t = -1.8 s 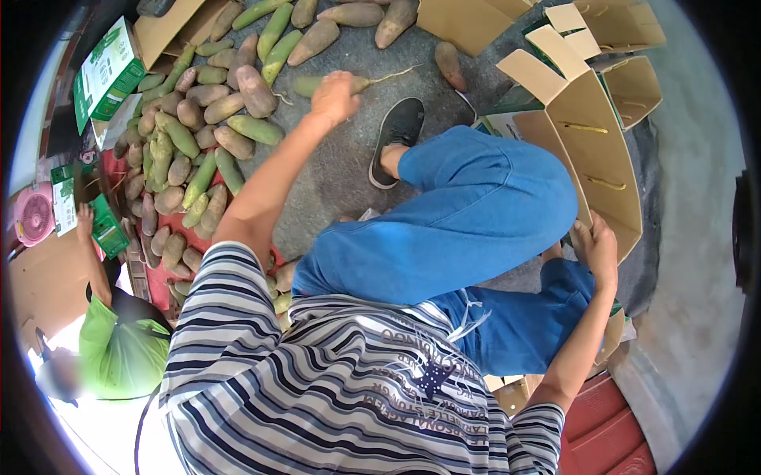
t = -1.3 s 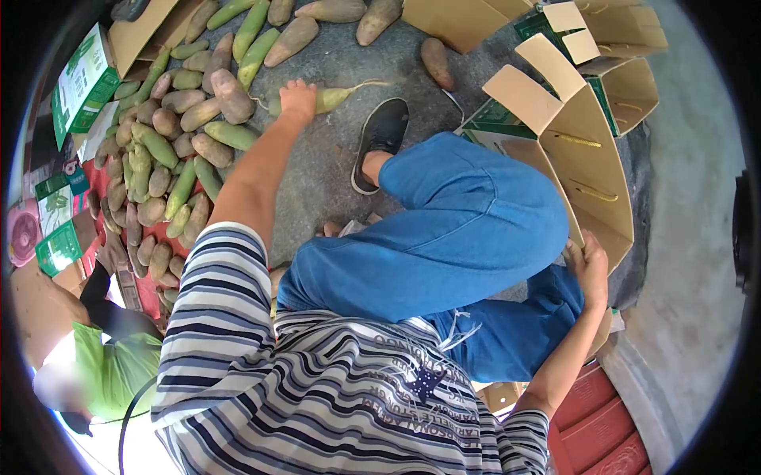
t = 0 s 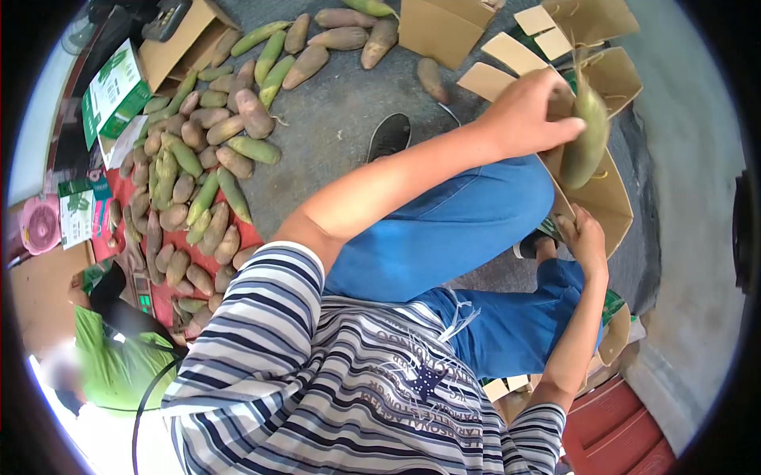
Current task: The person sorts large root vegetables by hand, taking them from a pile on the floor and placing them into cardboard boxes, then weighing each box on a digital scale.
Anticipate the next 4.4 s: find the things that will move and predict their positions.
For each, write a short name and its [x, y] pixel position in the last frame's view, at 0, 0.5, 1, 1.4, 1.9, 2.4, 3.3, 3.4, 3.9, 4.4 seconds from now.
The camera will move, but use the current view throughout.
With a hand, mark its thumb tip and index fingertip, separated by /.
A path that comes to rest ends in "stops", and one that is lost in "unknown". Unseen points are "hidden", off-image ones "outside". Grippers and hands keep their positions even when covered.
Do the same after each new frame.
light green radish: [254, 150] [254, 150] [248, 147] [253, 148] [306, 175] stops
large pinkish radish: [253, 114] [253, 114] [253, 114] [253, 114] [253, 114] [268, 105] [345, 129] [341, 128] [532, 67] hidden
left hand: [576, 125]/[565, 90] [291, 147]/[277, 141] [279, 152]/[264, 146] [280, 153]/[273, 149] [280, 128]/[264, 125] [271, 112]/[258, 113] [334, 151]/[327, 124] [341, 149]/[325, 136] [504, 122]/[502, 41] [444, 126]/[443, 99]

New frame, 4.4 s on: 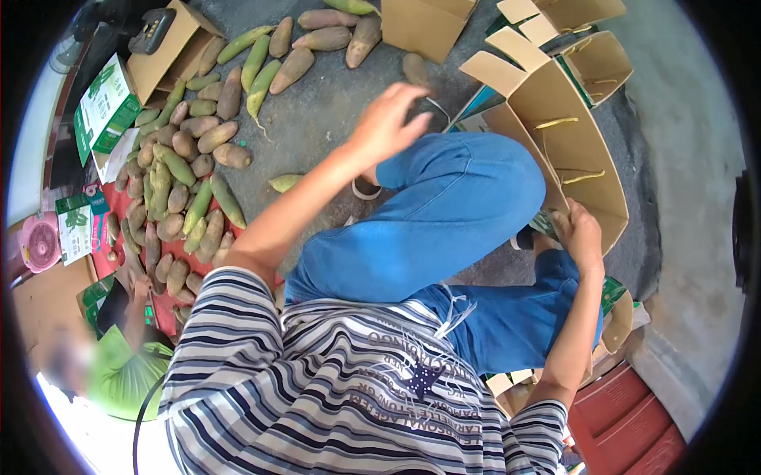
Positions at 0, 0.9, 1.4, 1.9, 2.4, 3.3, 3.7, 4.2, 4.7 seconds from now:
light green radish: [288, 183] [309, 186] stops
short brown radish: [232, 156] [232, 156] [232, 156] [230, 154] [274, 164] [575, 128] hidden hidden hidden
left hand: [427, 121]/[426, 94] [306, 202]/[302, 177] [258, 158]/[243, 164] [245, 152]/[243, 164] [289, 187]/[267, 176] [564, 143]/[567, 80] [355, 136]/[347, 116] [253, 207]/[238, 211] [245, 208]/[230, 218]

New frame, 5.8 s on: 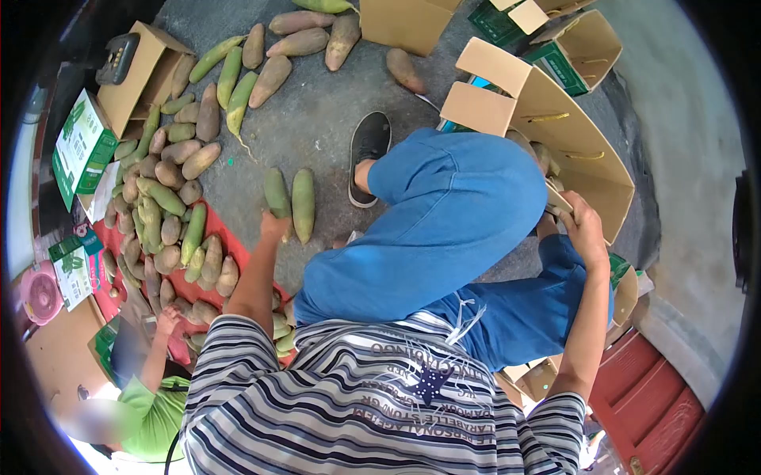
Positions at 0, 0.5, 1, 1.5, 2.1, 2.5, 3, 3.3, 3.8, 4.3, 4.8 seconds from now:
dark green radish: [277, 195] [276, 194] [277, 194] [276, 194] [399, 76] [544, 144] stops
long brown radish: [270, 81] [270, 81] [270, 81] [270, 81] [270, 81] [270, 81] [270, 81] [270, 81] [276, 77] [311, 127] [312, 133]
left hand: [290, 217]/[271, 211] [289, 215]/[271, 211] [289, 215]/[272, 212] [290, 215]/[272, 211] [403, 126]/[383, 80] [386, 113]/[372, 94] [280, 123]/[263, 111] [283, 96]/[264, 83] [298, 88]/[276, 76] [320, 125]/[302, 97] [334, 136]/[313, 117]

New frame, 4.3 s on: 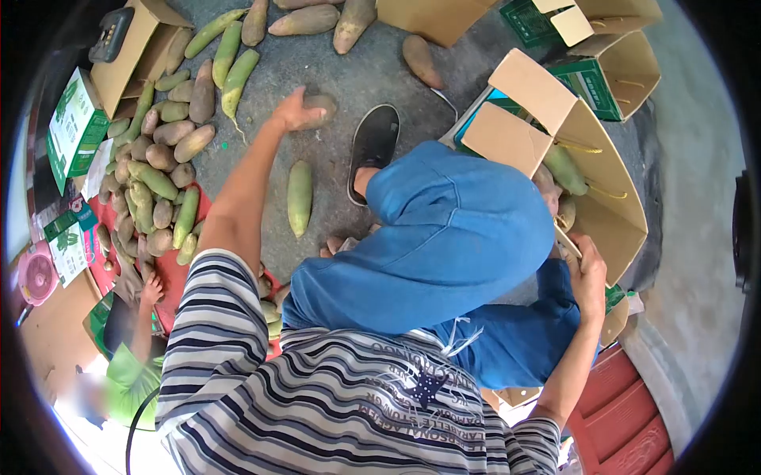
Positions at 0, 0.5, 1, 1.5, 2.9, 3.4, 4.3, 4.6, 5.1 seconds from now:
light green radish: [300, 197] [300, 197] [300, 197] [298, 174] hidden hidden [633, 290] [576, 232] [424, 129]
long brown radish: [313, 112] [314, 122] [567, 124] [544, 168] stops
left hand: [322, 114]/[304, 81] [336, 131]/[314, 107] [607, 224]/[638, 132] [310, 180]/[299, 168] unknown
right hand: [568, 251]/[572, 241] [571, 254]/[575, 242] [569, 256]/[575, 242] [574, 259]/[583, 246] [572, 269]/[583, 262] [588, 276]/[595, 271] [627, 295]/[630, 294] [615, 294]/[621, 290] [605, 285]/[613, 274]

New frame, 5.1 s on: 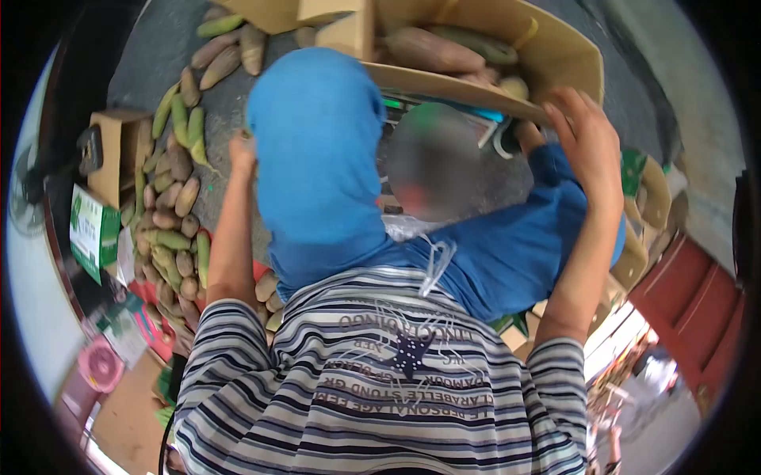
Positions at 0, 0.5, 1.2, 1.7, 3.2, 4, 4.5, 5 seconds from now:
light green radish: [282, 79] [223, 105] hidden hidden [199, 145] stops
left hand: [256, 135]/[250, 131] [231, 92]/[208, 88] [446, 95]/[453, 58] [468, 86]/[476, 55] [450, 79]/[444, 59] [444, 80]/[440, 64] [452, 80]/[457, 61] [448, 82]/[452, 61]
right hand: [554, 107]/[558, 92] [541, 106]/[547, 91] [532, 118]/[539, 104] [529, 115]/[537, 100] [330, 290]/[335, 282] [355, 222]/[366, 220] [253, 286]/[254, 276] [236, 319]/[226, 286]

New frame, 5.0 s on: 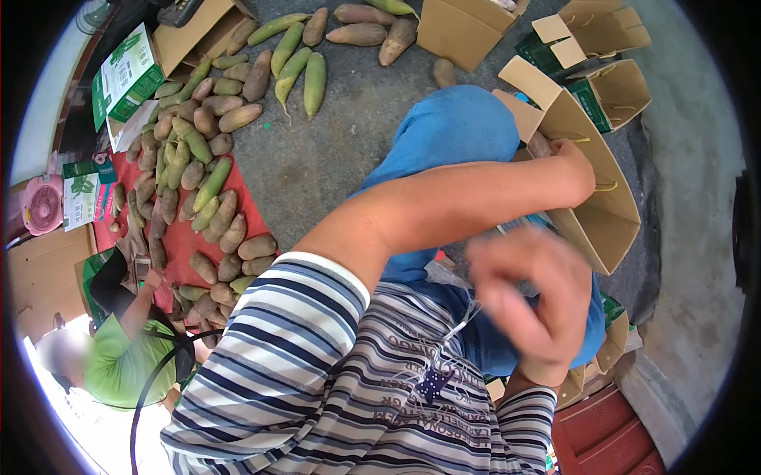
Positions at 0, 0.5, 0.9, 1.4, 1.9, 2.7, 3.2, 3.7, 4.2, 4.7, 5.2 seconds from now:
green cardboard box with yellow handles: [583, 178] [583, 178] [570, 182] [578, 187] [604, 210] [630, 279] [638, 292] [634, 289] stops
green cardboard box with yellow handles: [610, 95] [610, 95] [610, 95] [610, 95] [610, 95] [610, 95] [610, 95] [610, 95] [617, 121] [648, 129] [610, 195]
left hand: [559, 197]/[565, 184] [561, 194]/[563, 175] [556, 128]/[551, 91] [538, 110]/[524, 101] [565, 127]/[557, 125] [601, 260]/[601, 251] [579, 256]/[581, 244] [568, 235]/[572, 221] [549, 231]/[561, 216] [540, 221]/[554, 207] [519, 236]/[524, 223]
right hand: [476, 294]/[478, 262] [569, 256]/[572, 237] [622, 258]/[631, 259] [609, 252]/[604, 259] [624, 251]/[618, 258] [648, 313]/[650, 310] [608, 246]/[614, 247] [613, 262]/[619, 269] [611, 141]/[620, 129] [655, 140]/[657, 144] [598, 133]/[604, 150]

